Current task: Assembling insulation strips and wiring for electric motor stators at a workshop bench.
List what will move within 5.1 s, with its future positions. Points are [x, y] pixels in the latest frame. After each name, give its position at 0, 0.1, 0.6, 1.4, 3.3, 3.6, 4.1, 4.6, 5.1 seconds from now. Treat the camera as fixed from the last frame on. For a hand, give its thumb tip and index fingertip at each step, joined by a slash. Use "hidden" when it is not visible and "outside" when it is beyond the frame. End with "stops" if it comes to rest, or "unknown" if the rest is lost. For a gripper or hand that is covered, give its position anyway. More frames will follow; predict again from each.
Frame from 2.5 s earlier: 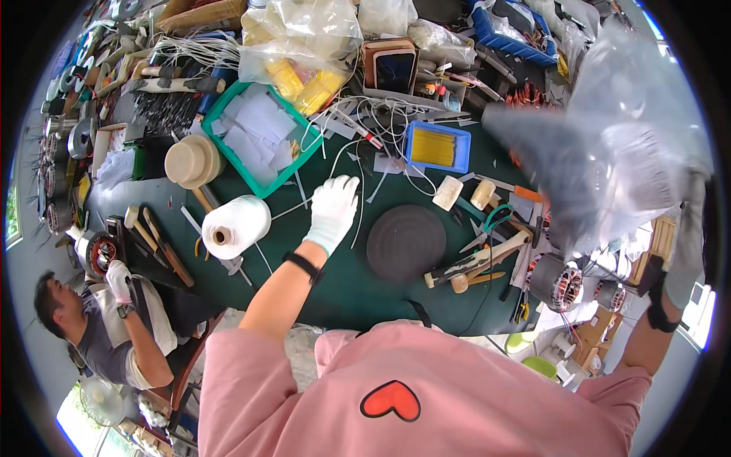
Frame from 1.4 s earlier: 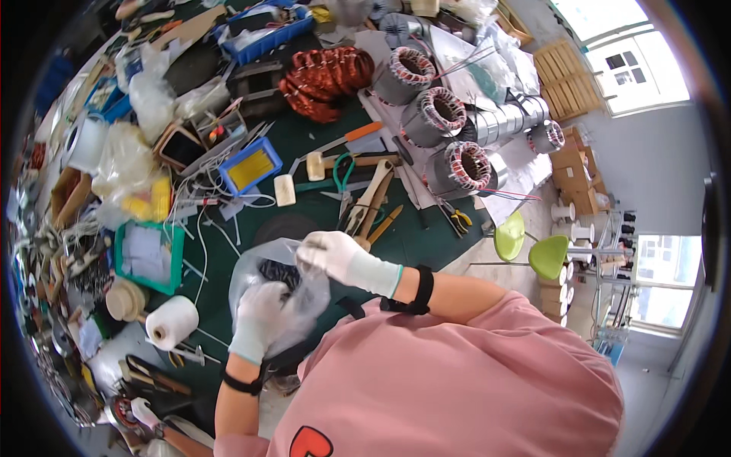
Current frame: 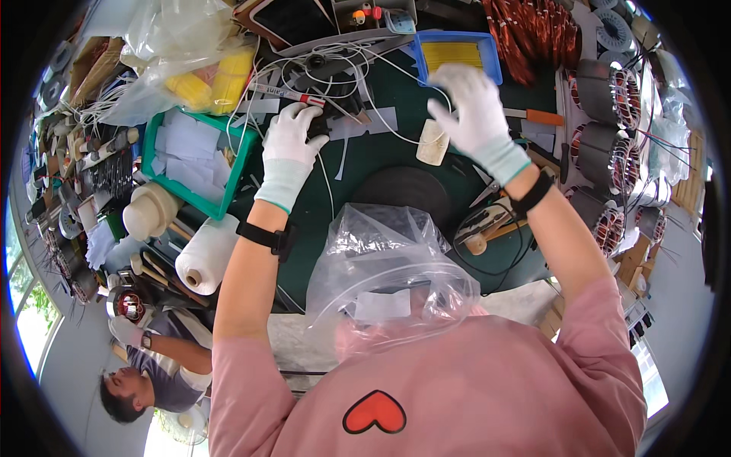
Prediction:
long white cord: [394, 128] [394, 128] [394, 128] [394, 128] [394, 128] [394, 128] [411, 122] [414, 118] [389, 96]
handful of black sleeves: hidden hidden hidden [317, 152] [333, 142] [362, 93] [366, 70] [360, 83] [354, 96]
left hand: [324, 138]/[320, 108] [330, 134]/[326, 116] [312, 135]/[308, 129] [336, 179]/[333, 146] [334, 110]/[345, 120] [361, 97]/[359, 90] [363, 84]/[353, 83] [351, 82]/[347, 95] [364, 99]/[358, 104]
right hand: [433, 102]/[433, 91] [412, 151]/[409, 144] [402, 161]/[396, 150] [456, 173]/[449, 152] [384, 69]/[389, 51] [398, 85]/[404, 76] [392, 74]/[399, 69] [430, 60]/[415, 65] [381, 92]/[389, 91]

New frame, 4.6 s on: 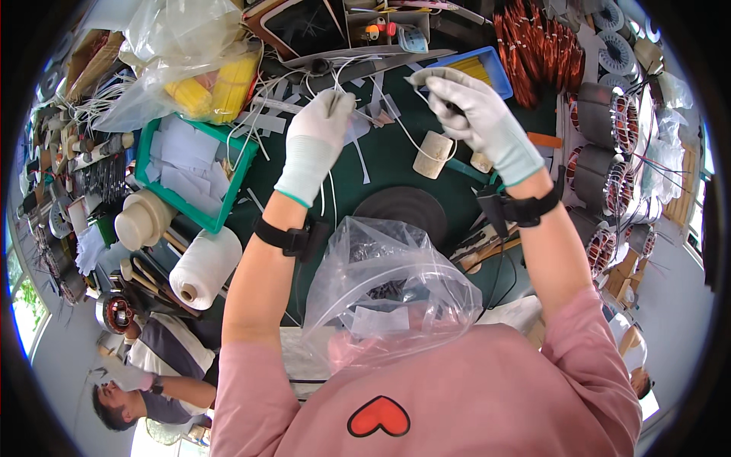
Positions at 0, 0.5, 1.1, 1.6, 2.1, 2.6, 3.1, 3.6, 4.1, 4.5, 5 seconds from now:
clear bag of green pieces: [666, 154] [666, 154] [666, 154] [666, 154] [666, 154] [666, 154] [666, 154] [666, 154] [662, 175] [643, 308] [488, 364]
long white cord: [413, 139] [389, 116] [363, 92] [442, 164] [297, 214] [440, 193] stops
handful of black sleeves: [358, 99] [352, 113] [333, 354] hidden hidden hidden hidden hidden hidden hidden hidden
left hand: [350, 100]/[345, 112] [362, 117]/[355, 121] [327, 354]/[335, 332] [392, 334]/[391, 323] [255, 171]/[254, 141] [314, 96]/[315, 88] [292, 106]/[292, 101] [280, 98]/[273, 94] [287, 189]/[278, 167] [614, 401]/[625, 409] [488, 359]/[480, 335]
right hand: [434, 82]/[418, 85] [380, 110]/[387, 109] [393, 116]/[401, 133] [511, 307]/[496, 307] [387, 320]/[374, 307] [533, 191]/[543, 151] outside [682, 200]/[674, 190] [673, 203]/[674, 197] [640, 336]/[648, 322] [511, 373]/[515, 346]

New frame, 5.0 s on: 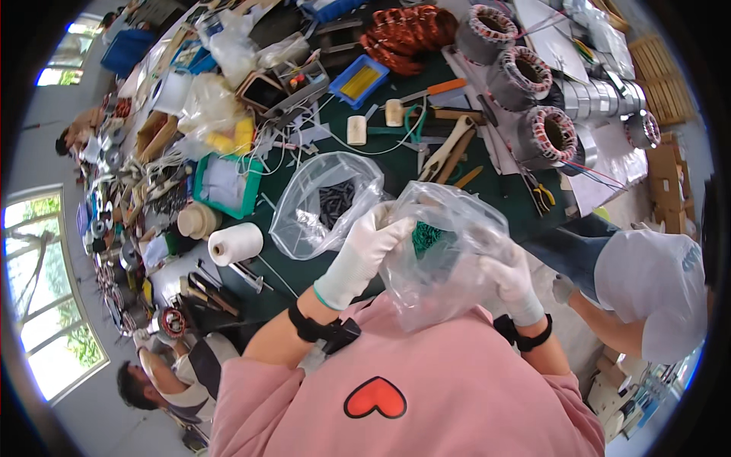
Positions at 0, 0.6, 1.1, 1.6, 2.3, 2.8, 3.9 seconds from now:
clear bag of black sleeves: [328, 203] [328, 203] [328, 203] [346, 215] [363, 224] [581, 55] [621, 139]
clear bag of green pieces: [440, 249] [456, 251] [445, 217] hidden hidden hidden hidden
left hand: [411, 222]/[409, 216] [454, 270]/[451, 232] [364, 286]/[374, 273] [282, 213]/[288, 208] [389, 246]/[395, 226] [352, 193]/[355, 177] [206, 166]/[194, 168]
right hand: [483, 261]/[475, 231] [497, 258]/[500, 220] [477, 209]/[467, 203] [368, 218]/[354, 216] [397, 232]/[408, 170] [383, 144]/[404, 99] [390, 159]/[378, 162]

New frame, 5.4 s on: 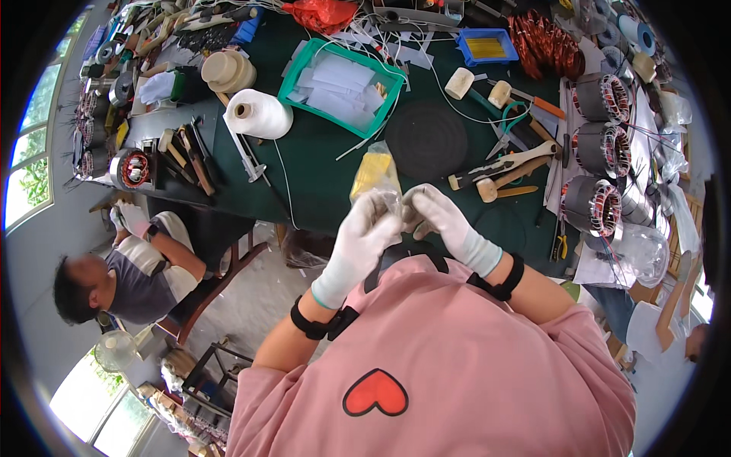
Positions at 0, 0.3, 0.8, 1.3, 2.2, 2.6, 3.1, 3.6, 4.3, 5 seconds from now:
clear bag of yellow pieces: [376, 183] [392, 194] stops
red plastic bag: [322, 14] [322, 14] [322, 14] [318, 9] [389, 112] [438, 108] [418, 102] [421, 84] [402, 100] [422, 94]
left hand: [392, 216]/[397, 212] [367, 235]/[368, 227] [326, 53]/[331, 46] [298, 5]/[295, 1] [306, 70]/[343, 61] [307, 98]/[297, 89] [329, 64]/[343, 77] [421, 103]/[423, 87] outside outside
right hand: [407, 202]/[407, 209] [425, 179]/[426, 187] [477, 161]/[469, 162] [514, 211]/[506, 210] [462, 98]/[447, 86] [525, 108]/[527, 92] [533, 110]/[537, 80] [484, 67]/[467, 67] [472, 137]/[503, 90] [514, 105]/[506, 98]

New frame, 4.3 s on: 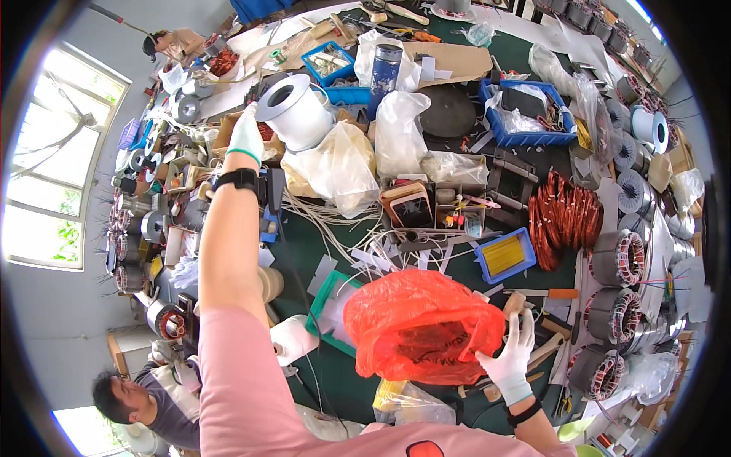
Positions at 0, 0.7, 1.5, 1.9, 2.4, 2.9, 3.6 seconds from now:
red plastic bag: [420, 327] [440, 335] [461, 401] [500, 415] [510, 432] outside hidden
large white spool: [295, 112] [239, 138] [406, 340] [476, 376] [497, 390] outside [695, 291]
left hand: [260, 101]/[269, 105] [243, 191]/[225, 172] [407, 371]/[421, 355] [453, 378]/[454, 371] [446, 370]/[419, 333] [542, 432]/[550, 418] unknown
right hand: [482, 356]/[514, 315] [522, 331]/[516, 323] [458, 437]/[445, 425] [571, 440]/[571, 418] [553, 453]/[558, 436] unknown

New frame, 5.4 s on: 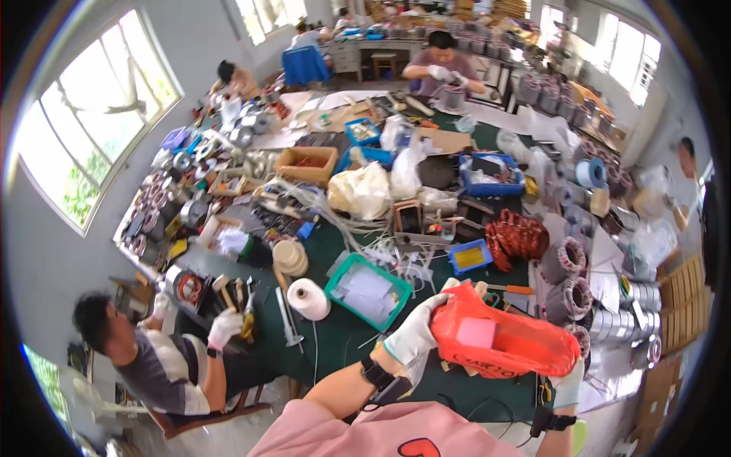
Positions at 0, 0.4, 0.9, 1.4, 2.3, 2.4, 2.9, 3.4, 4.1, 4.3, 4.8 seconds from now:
red plastic bag: [500, 339] [486, 333] [488, 346] [470, 341] [486, 345] [505, 341] [619, 245] [616, 248] [618, 255] stops
large white spool: [475, 332] [475, 339] [475, 346] [470, 341] [494, 344] [513, 346] [623, 266] [622, 250] [625, 252] [625, 252] hidden
left hand: [447, 296]/[461, 296] [419, 279]/[438, 276] [432, 332]/[437, 318] [414, 292]/[428, 300] [430, 310]/[440, 306] [450, 296]/[458, 293] [603, 172]/[603, 177] [606, 216]/[607, 218] [522, 302]/[531, 288] [454, 298]/[455, 282] [352, 350]/[353, 340]
right hand: [575, 346]/[566, 335] [568, 359]/[555, 349] [557, 351]/[544, 345] [531, 358]/[525, 354] [565, 342]/[552, 339] [583, 343]/[571, 338] [671, 272]/[665, 264] [652, 259]/[649, 259] [632, 325]/[635, 317] [599, 340]/[598, 334] [486, 390]/[479, 389]

